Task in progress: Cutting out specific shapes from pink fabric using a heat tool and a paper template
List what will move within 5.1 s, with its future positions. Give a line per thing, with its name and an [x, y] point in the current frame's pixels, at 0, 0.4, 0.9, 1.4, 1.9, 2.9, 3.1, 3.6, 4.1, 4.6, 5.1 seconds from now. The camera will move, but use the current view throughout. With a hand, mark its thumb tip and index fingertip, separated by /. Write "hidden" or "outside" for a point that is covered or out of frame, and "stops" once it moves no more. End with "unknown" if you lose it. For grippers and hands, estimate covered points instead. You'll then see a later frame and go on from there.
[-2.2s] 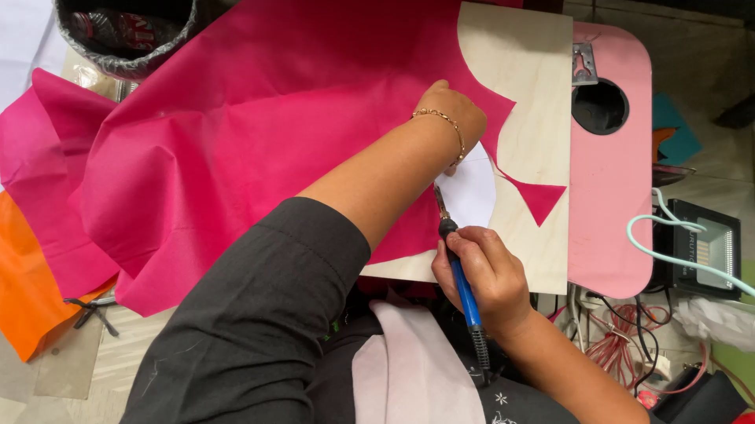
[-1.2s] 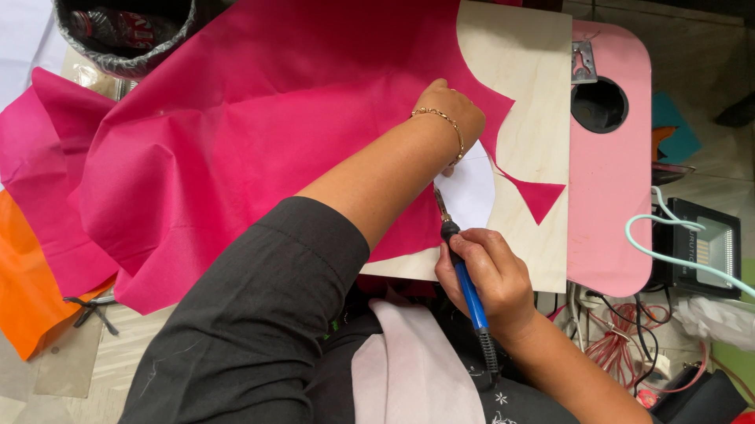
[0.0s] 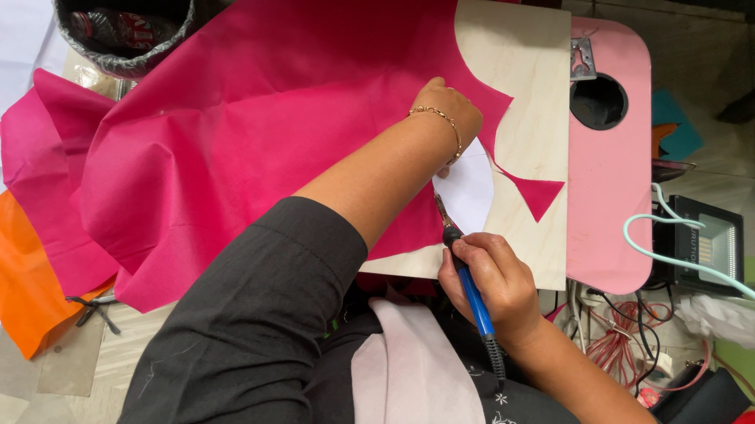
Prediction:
blue soldering iron: [466, 280] [468, 281] [471, 285] [477, 288] [486, 291] [505, 289] [508, 290] [512, 288] [517, 290] [521, 293] [524, 295]
left hand: [446, 135]/[454, 140] [445, 138]/[453, 140] [445, 135]/[453, 140] [445, 138]/[454, 141] [448, 143]/[459, 140] [445, 152]/[452, 145] [445, 152]/[453, 146] [440, 163]/[452, 145] [445, 162]/[453, 147] [439, 170]/[451, 149] [443, 169]/[452, 149]
right hand: [449, 247]/[455, 252] [450, 250]/[456, 255] [453, 254]/[459, 258] [456, 258]/[464, 263] [463, 262]/[470, 263] [473, 260]/[481, 261] [477, 262]/[485, 263] [479, 263]/[488, 262] [485, 266]/[492, 263] [487, 268]/[496, 267] [490, 273]/[498, 269]

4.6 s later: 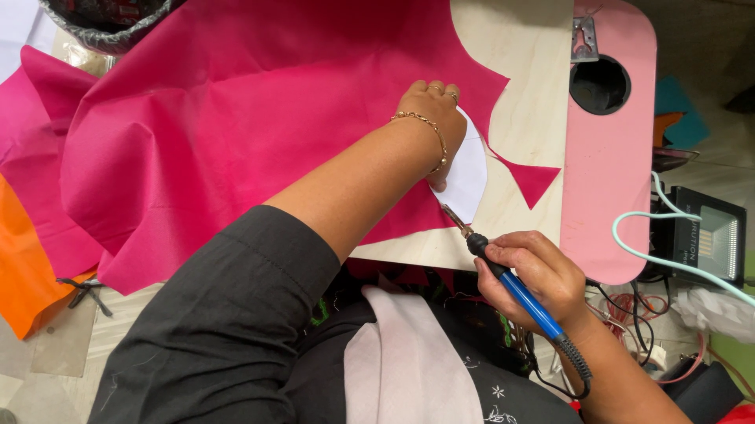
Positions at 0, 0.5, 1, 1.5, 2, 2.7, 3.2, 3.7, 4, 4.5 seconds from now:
blue soldering iron: [511, 281] [514, 283] [518, 287] [523, 291] [527, 296] [532, 301] [536, 306] [539, 309] [541, 311] [551, 306]
left hand: [432, 154]/[445, 133] [436, 153]/[446, 132] [433, 163]/[445, 132] [432, 164]/[443, 130] [443, 194]/[442, 130] [441, 202]/[451, 127] stops
right hand: [477, 255]/[486, 254] [479, 260]/[488, 257] [485, 263]/[492, 259] [488, 266]/[497, 265] [493, 270]/[500, 269] [495, 280]/[507, 273] [500, 283]/[512, 276] [505, 286]/[517, 278] [505, 288]/[518, 281] [523, 279]/[536, 272]

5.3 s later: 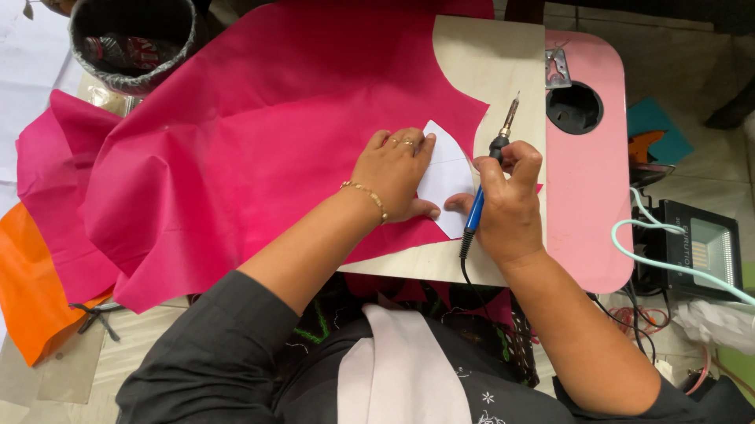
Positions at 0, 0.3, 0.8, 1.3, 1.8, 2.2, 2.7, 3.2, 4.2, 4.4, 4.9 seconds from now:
blue soldering iron: [486, 188] [482, 184] [482, 186] [486, 189] [486, 191] [497, 176] [535, 99] [505, 85] [497, 73] [489, 75] [483, 74]
left hand: [438, 216]/[431, 137] [396, 191]/[379, 144] [386, 191]/[383, 143] [402, 135]/[418, 110] [412, 152]/[411, 116] [446, 201]/[442, 159] [448, 204]/[441, 162] [447, 204]/[440, 166] [447, 216]/[442, 171] stops
right hand: [444, 196]/[480, 166] [447, 191]/[477, 169] [450, 192]/[477, 170] [451, 203]/[480, 171] [453, 203]/[478, 177] [461, 178]/[484, 155] [504, 101]/[505, 104] [470, 99]/[474, 106] [466, 92]/[471, 98] [459, 97]/[462, 97] [454, 100]/[456, 101]

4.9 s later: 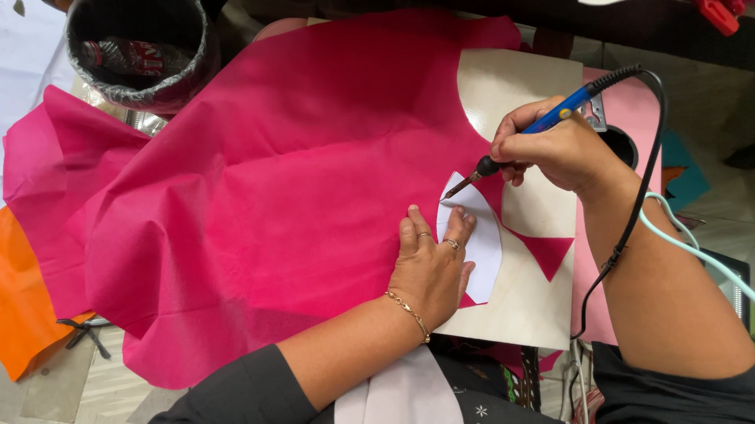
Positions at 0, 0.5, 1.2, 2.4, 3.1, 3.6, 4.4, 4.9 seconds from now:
blue soldering iron: [530, 132] [526, 132] [525, 127] [531, 116] [611, 202] [649, 195] [611, 154] [616, 147]
white paper petal template: [474, 236] [475, 235] [474, 236] [475, 238] [473, 235] [475, 234] [468, 212] [471, 216]
left hand: [469, 264]/[468, 219] [470, 264]/[468, 221] [468, 265]/[468, 221] [470, 265]/[469, 217] [466, 263]/[466, 216] [467, 263]/[471, 217] [456, 235]/[463, 193] [461, 237]/[460, 188]
right hand: [495, 155]/[497, 157] [491, 156]/[495, 158] [491, 149]/[496, 150] [500, 132]/[507, 140] [591, 173]/[604, 169] [649, 177]/[639, 168] [627, 137]/[597, 132] [614, 150]/[612, 137]

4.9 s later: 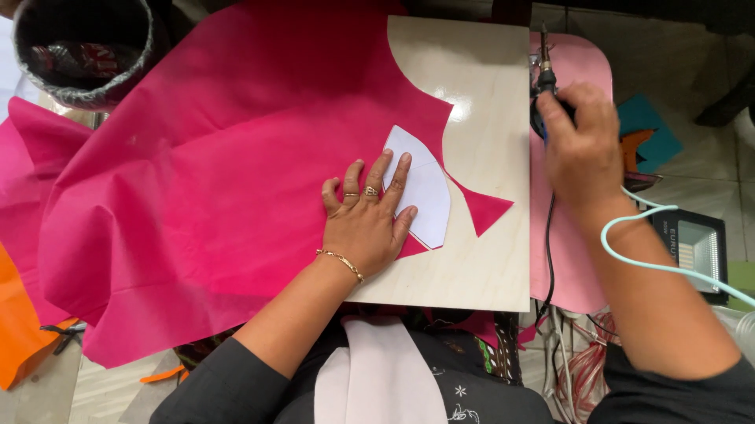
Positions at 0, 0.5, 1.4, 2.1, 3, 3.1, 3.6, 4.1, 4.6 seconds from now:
white paper petal template: [419, 187] [419, 200] hidden [407, 177] [372, 167] stops
large pink fabric sheet: [231, 167] [218, 182] [202, 191] stops
pink fabric petal: hidden hidden [432, 197] [426, 147] outside outside outside outside outside
left hand: [412, 209]/[405, 159] [369, 178]/[373, 144] [368, 176]/[366, 137] [401, 194]/[378, 118] [346, 165]/[332, 170] [347, 167]/[332, 172] [347, 166]/[336, 170] [351, 168]/[335, 163] [352, 168]/[335, 162]
right hand: [551, 109]/[545, 95] [416, 271]/[417, 228] [470, 222]/[497, 195] [470, 154]/[469, 162] outside outside outside [415, 1]/outside [362, 12]/outside

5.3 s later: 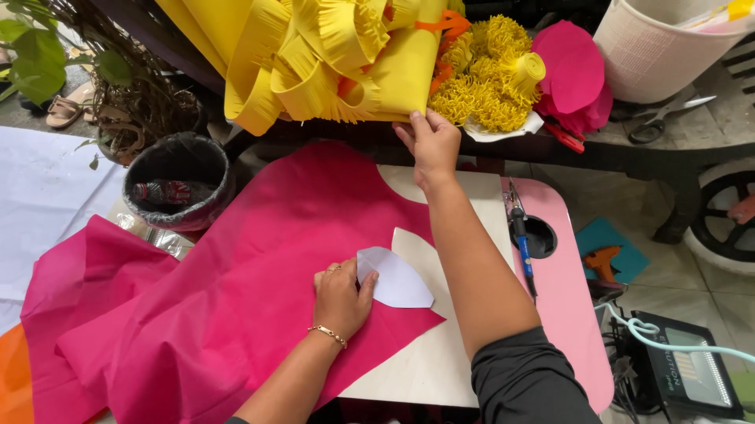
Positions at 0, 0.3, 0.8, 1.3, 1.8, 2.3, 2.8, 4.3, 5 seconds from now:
white paper petal template: [394, 279] [395, 278] [388, 278] [348, 294] [354, 319] [374, 277] [358, 303] [496, 280] [381, 270]
large pink fabric sheet: [250, 300] [250, 300] [250, 300] [250, 300] [252, 318] [255, 307] [244, 288] [255, 281] [255, 279]
folded yellow sheet with fringed strips: [334, 57] [333, 56] [329, 124] [329, 124] [329, 124] [329, 124] hidden hidden hidden
left hand: [376, 275]/[360, 273] [374, 275]/[361, 276] [371, 273]/[358, 270] [334, 293]/[294, 253] [335, 313]/[301, 264] [358, 272]/[368, 252] [336, 294]/[330, 267] [379, 338]/[369, 296] [380, 338]/[367, 289]
right hand: [415, 111]/[418, 103] [416, 117]/[419, 113] [423, 243]/[421, 217] [415, 363]/[423, 326] outside/[413, 391] [411, 396]/[417, 353] [403, 294]/[406, 269] [513, 325]/[519, 314] [411, 294]/[407, 278]

